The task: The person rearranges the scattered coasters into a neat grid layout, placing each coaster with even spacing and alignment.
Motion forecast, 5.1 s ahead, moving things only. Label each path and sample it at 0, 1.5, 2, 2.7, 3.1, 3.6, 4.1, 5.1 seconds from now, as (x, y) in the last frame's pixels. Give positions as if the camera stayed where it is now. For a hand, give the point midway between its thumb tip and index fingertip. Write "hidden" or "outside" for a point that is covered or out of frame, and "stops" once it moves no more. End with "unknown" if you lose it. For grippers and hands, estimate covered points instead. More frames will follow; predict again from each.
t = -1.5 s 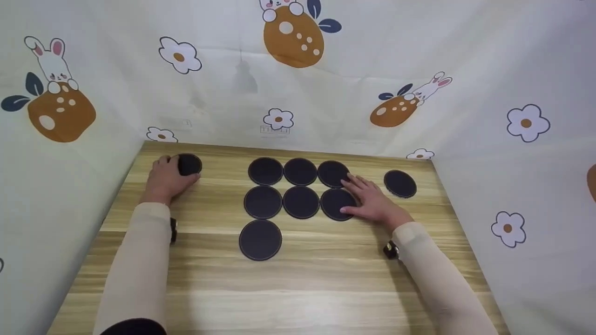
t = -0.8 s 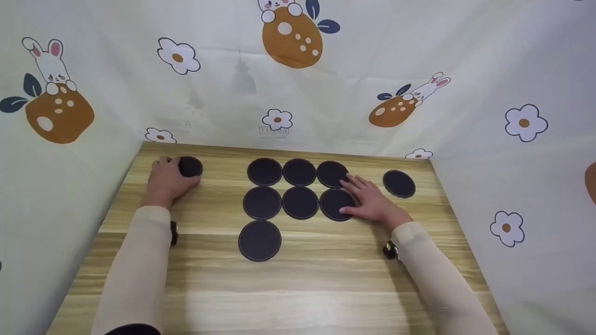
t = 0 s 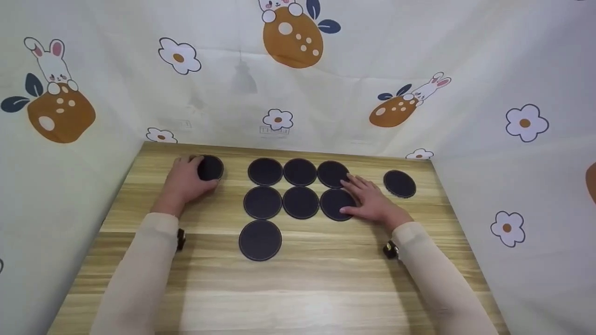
round black coaster: (209, 168) (266, 197) (280, 204) (296, 221) (301, 228) (304, 231) (303, 236) (302, 239)
left hand: (206, 172) (265, 199) (279, 208) (296, 225) (302, 232) (305, 234) (304, 240) (305, 244)

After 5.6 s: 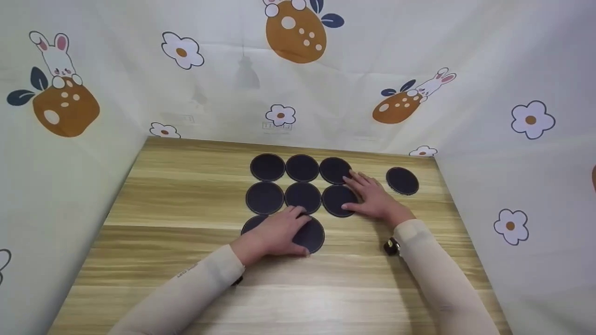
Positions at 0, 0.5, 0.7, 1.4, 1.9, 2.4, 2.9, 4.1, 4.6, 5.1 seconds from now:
round black coaster: (402, 181) (402, 181) (402, 181) (402, 181) (402, 181) (401, 178) (399, 179) (378, 187) (365, 195) (351, 209)
left hand: (306, 237) (268, 218) (257, 217) stops
right hand: (340, 195) (340, 195) (340, 195) (340, 194) (358, 180) (393, 175) (389, 178) (367, 191) (352, 198) (340, 211)

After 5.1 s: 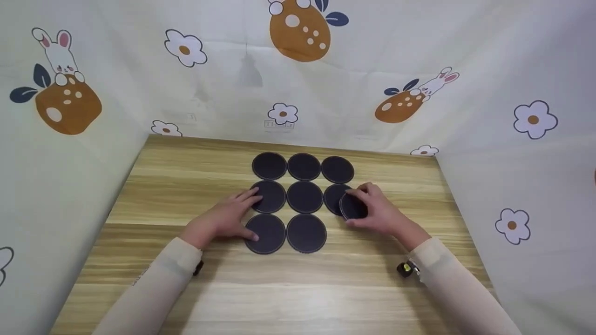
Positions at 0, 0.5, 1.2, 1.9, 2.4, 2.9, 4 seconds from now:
round black coaster: (354, 207) (346, 224) (346, 231) stops
right hand: (342, 210) (331, 228) (329, 234) stops

